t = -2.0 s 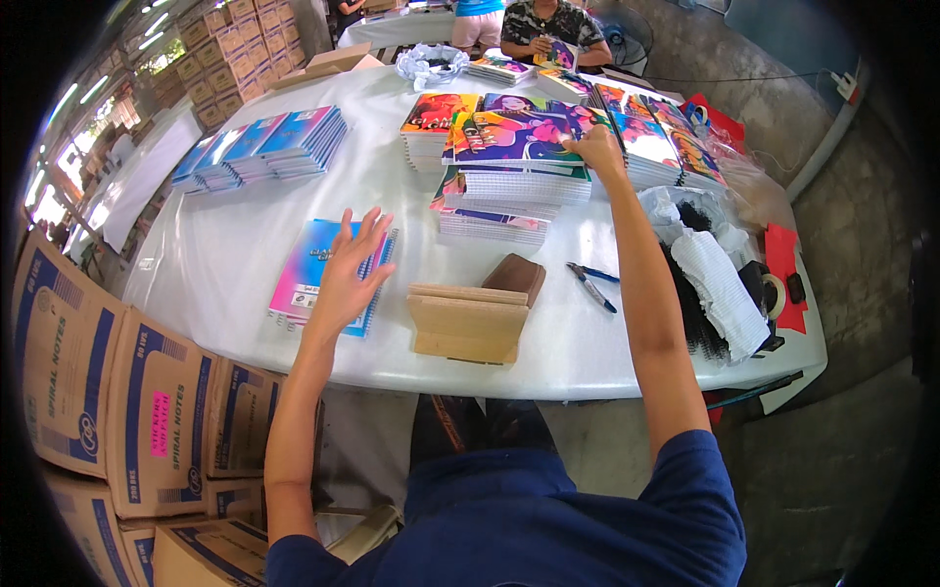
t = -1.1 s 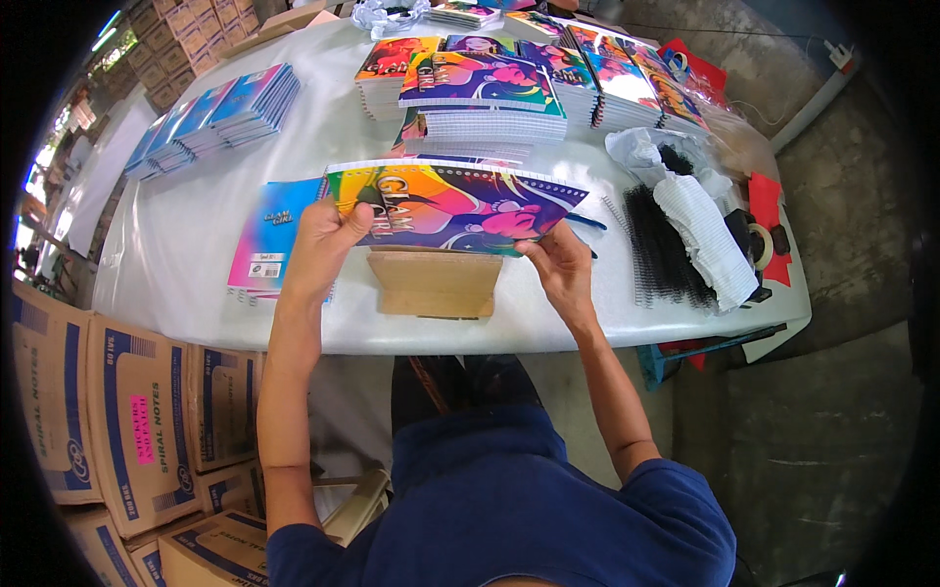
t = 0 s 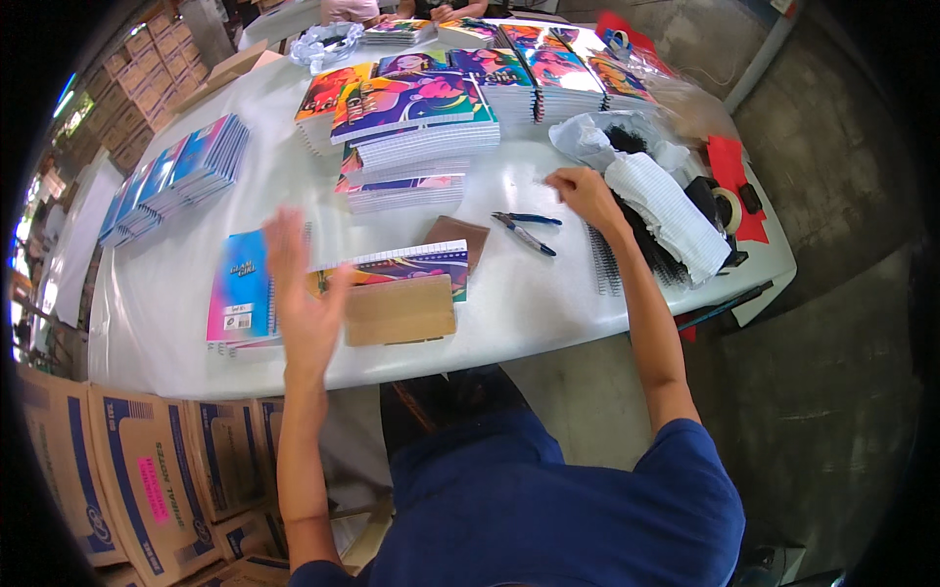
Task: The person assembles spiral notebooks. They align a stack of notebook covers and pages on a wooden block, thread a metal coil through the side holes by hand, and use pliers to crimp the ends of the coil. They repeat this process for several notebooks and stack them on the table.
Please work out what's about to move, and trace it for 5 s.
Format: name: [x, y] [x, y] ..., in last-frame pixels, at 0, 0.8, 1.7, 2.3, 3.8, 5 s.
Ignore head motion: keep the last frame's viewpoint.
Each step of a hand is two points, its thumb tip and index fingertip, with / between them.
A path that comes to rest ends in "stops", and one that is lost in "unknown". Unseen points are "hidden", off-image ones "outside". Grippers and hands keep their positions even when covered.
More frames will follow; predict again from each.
colorful Glam Girl notebook: [394, 267] [377, 279] [371, 283] [380, 282] [368, 273] [393, 272]
black spiral coil: [585, 220] [527, 253] [494, 275] [493, 252] [434, 246] [406, 247]
brown rubber pad: [457, 239] [457, 239] [442, 227] [480, 227] [398, 229] [408, 230]
left hand: [347, 264]/[302, 212] [456, 266]/[454, 218] [477, 294]/[480, 235] [444, 275]/[418, 183] [368, 277]/[325, 191] [337, 259]/[334, 218]
right hand: [553, 190]/[549, 185] [489, 254]/[487, 241] [452, 260]/[437, 232] [471, 240]/[448, 236] [394, 223]/[386, 235] [407, 238]/[402, 231]

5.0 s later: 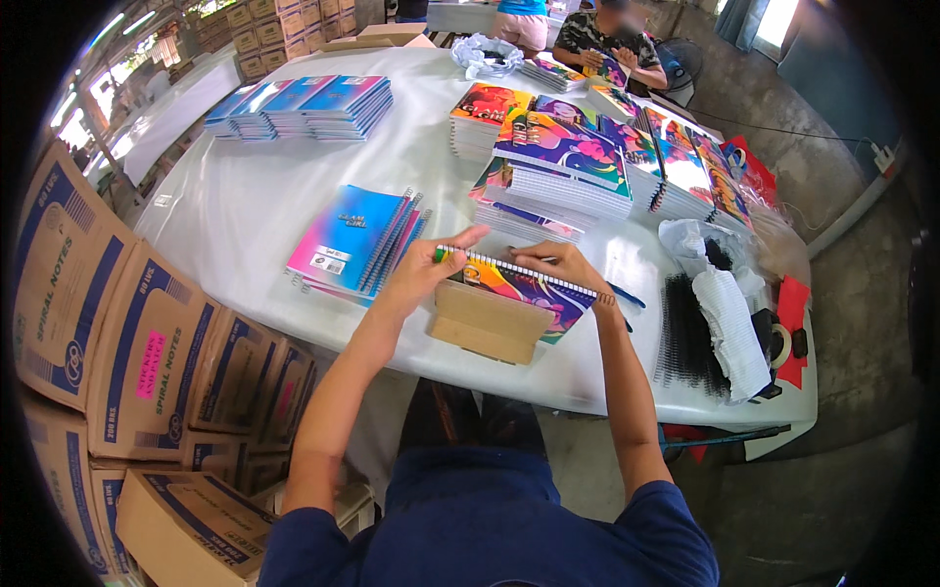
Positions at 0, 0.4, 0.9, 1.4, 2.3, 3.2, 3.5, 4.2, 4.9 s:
colorful Glam Girl notebook: [511, 289] [485, 236] [482, 270] [471, 265] [340, 210] [352, 236] stops
colorful Glam Girl notebook: [561, 145] [561, 145] [561, 145] [561, 145] [561, 145] [558, 150] [557, 148] [530, 262] [514, 291]
black spiral coil: [526, 273] [507, 234] [533, 286] [510, 274] [352, 232] hidden hidden [417, 242] [417, 242]
brown rubber pad: [526, 260] [548, 283] stops
blue-handled pliers: [623, 299] [602, 291] [553, 356] [554, 341] [636, 314] stops
left hand: [468, 256]/[469, 219] [463, 261]/[454, 190] [513, 325]/[520, 280] [476, 290]/[485, 246] [303, 191]/[307, 182] [465, 209]/[469, 160] [466, 208]/[462, 162] [454, 253]/[468, 232] [460, 278]/[452, 232]
right hand: [521, 266]/[514, 258] [587, 297]/[599, 270] [537, 368]/[545, 336] [560, 339]/[547, 345] [389, 237]/[379, 215] [563, 183]/[568, 173] [567, 172]/[571, 171] [568, 297]/[572, 278] [543, 343]/[559, 310]

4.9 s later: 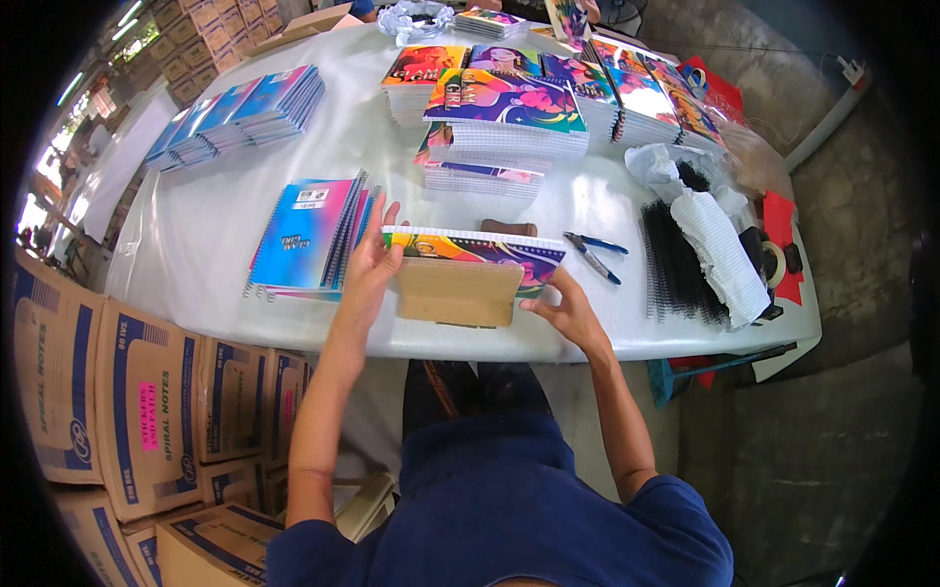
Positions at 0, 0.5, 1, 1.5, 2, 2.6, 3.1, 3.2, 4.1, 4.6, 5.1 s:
colorful Glam Girl notebook: [473, 252] [464, 248] [464, 248] [464, 248] [450, 256] [446, 265] [450, 261] [453, 258] [450, 255] stops
black spiral coil: hidden [648, 270] [644, 276] [642, 270] [592, 260] [599, 306] [583, 276] [581, 269] [571, 247] [557, 247] [522, 241]
brown rubber pad: [508, 229] [508, 229] [508, 229] [508, 229] [508, 229] [508, 229] [543, 228] [554, 237] [542, 216] [519, 209] [470, 212]
left hand: [413, 252]/[398, 204] [355, 266]/[319, 227] [382, 251]/[347, 200] [502, 248]/[509, 193] [532, 259]/[535, 217] [542, 290]/[551, 242] [530, 268]/[536, 191] [532, 263]/[530, 177] [509, 264]/[502, 167] [483, 260]/[472, 159] [442, 253]/[417, 157]
right hand: [519, 299]/[529, 261] [632, 220]/[644, 218] [637, 231]/[641, 225] [648, 219]/[650, 218] [557, 254]/[555, 245] [562, 258]/[551, 259] [552, 231]/[533, 227] [573, 236]/[549, 231] [578, 218]/[542, 217] [535, 216]/[508, 221] [502, 200]/[483, 218]

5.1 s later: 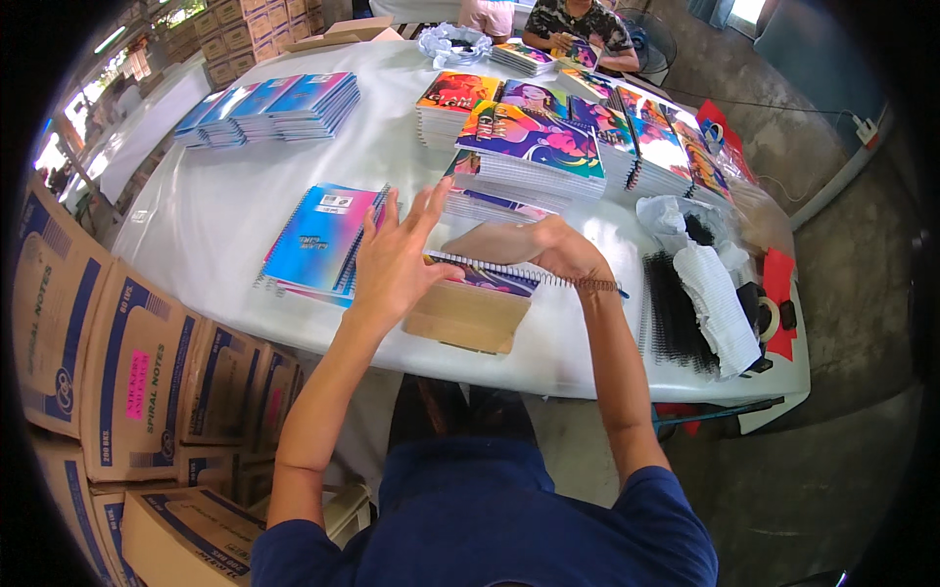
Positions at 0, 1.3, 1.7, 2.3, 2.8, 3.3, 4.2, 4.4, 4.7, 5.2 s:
colorful Glam Girl notebook: [463, 276] [483, 279] [484, 277] [445, 278] [451, 256] [415, 242] [321, 231] stops
colorful Glam Girl notebook: [529, 138] [529, 138] [529, 138] [529, 138] [529, 138] [529, 138] [559, 145] [555, 145] [514, 160] [492, 254]
black spiral coil: [535, 274] [499, 263] [492, 260] [496, 293] [505, 272] [462, 243] [368, 234] stops
brown rubber pad: [493, 241] [471, 228] [482, 244] [515, 257] stops
blue-handled pliers: [620, 291] [620, 291] [620, 291] [593, 289] [528, 336] [543, 303] [609, 288] stops
left hand: [458, 276]/[449, 181] [426, 259]/[389, 208] [429, 246]/[439, 219] [491, 313]/[497, 265] [483, 303]/[502, 260] [425, 255]/[445, 207] [364, 240]/[363, 197] [399, 224]/[396, 178] [426, 202]/[415, 173] [425, 247]/[440, 234]
right hand: [521, 234]/[500, 248] [499, 226]/[475, 236] [498, 258]/[491, 248] [594, 304]/[604, 287] [519, 350]/[522, 315] [551, 308]/[541, 295] [587, 152]/[610, 164] [595, 151]/[614, 159] [585, 183]/[604, 187] [548, 287]/[556, 267]

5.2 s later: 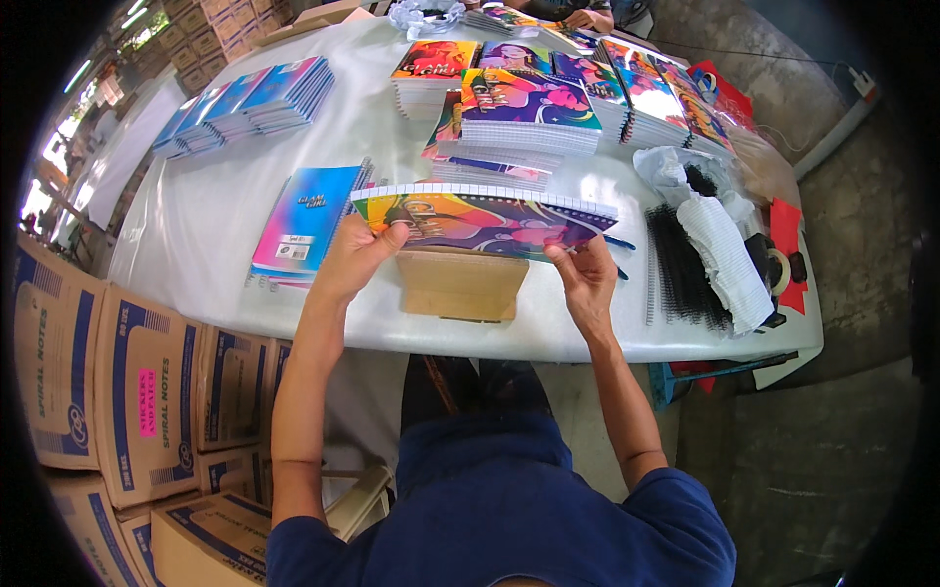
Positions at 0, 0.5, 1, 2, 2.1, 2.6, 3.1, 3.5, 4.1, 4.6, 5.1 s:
colorful Glam Girl notebook: [482, 222] [495, 227] [452, 248] stops
black spiral coil: hidden hidden hidden [653, 259] [649, 256] [625, 233] [591, 254] [588, 278] [592, 277] [578, 253] [564, 254]
black spiral coil: hidden hidden hidden hidden hidden hidden [622, 213] [570, 177] stops
brown rubber pad: [509, 221] [509, 221] [509, 221] [509, 221] [509, 221] [509, 221] [509, 221] [509, 221] [565, 209] [562, 218] [530, 219]
left hand: [409, 221]/[425, 207] [419, 235]/[424, 210] [401, 275]/[364, 223] [544, 247]/[548, 186] [539, 246]/[543, 193] [533, 256]/[549, 210] [534, 257]/[549, 213] [547, 276]/[559, 228] [526, 262]/[528, 178] [515, 255]/[514, 168] [496, 255]/[489, 162]
right hand: [546, 251]/[553, 229] [537, 267]/[542, 248] [555, 257]/[564, 224] [642, 210]/[642, 204] [640, 210]/[640, 203] [602, 229]/[597, 212] [569, 258]/[565, 245] [565, 267]/[566, 259] [567, 217]/[540, 220] [591, 222]/[553, 224] [563, 219]/[528, 219]

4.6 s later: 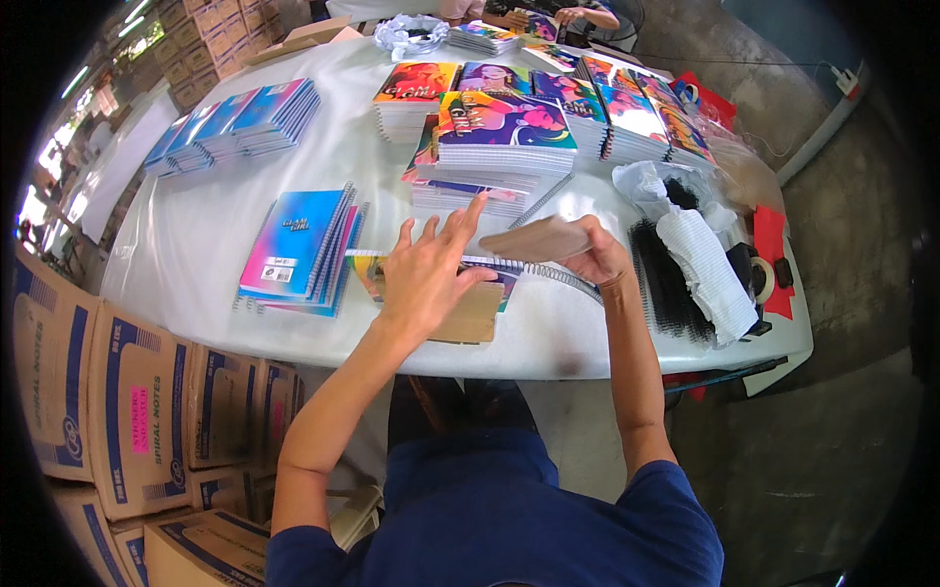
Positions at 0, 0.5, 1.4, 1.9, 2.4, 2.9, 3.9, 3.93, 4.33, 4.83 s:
colorful Glam Girl notebook: [433, 273] [430, 271] [426, 269] [432, 269] [442, 268] [439, 254] [424, 251] [424, 250] [366, 226] [332, 177]
black spiral coil: [552, 273] [538, 274] [487, 252] [465, 262] [453, 255] [445, 236] [479, 261] [478, 260] [364, 181] [297, 143]
brown rubber pad: [535, 239] [500, 242] [465, 222] [434, 236] [429, 237] [502, 231] [502, 255] stops
blue-handled pliers: [584, 264] [584, 264] [584, 264] [584, 264] [584, 264] [584, 264] [502, 328] [501, 329] [553, 248] [563, 264]
left hand: [491, 277]/[486, 192] [472, 277]/[461, 187] [414, 266]/[375, 185] [383, 262]/[343, 217] [385, 261]/[340, 216] [368, 213]/[389, 204] [443, 305]/[468, 251] [441, 305]/[467, 251] [334, 214]/[330, 162] [224, 227]/[241, 172]
right hand: [564, 242]/[527, 245] [535, 240]/[503, 241] [494, 210]/[464, 226] [456, 233]/[446, 242] [450, 227]/[442, 242] [492, 271]/[482, 248] [499, 347]/[488, 315] [497, 348]/[487, 316] [556, 260]/[553, 237] [420, 229]/[446, 172]

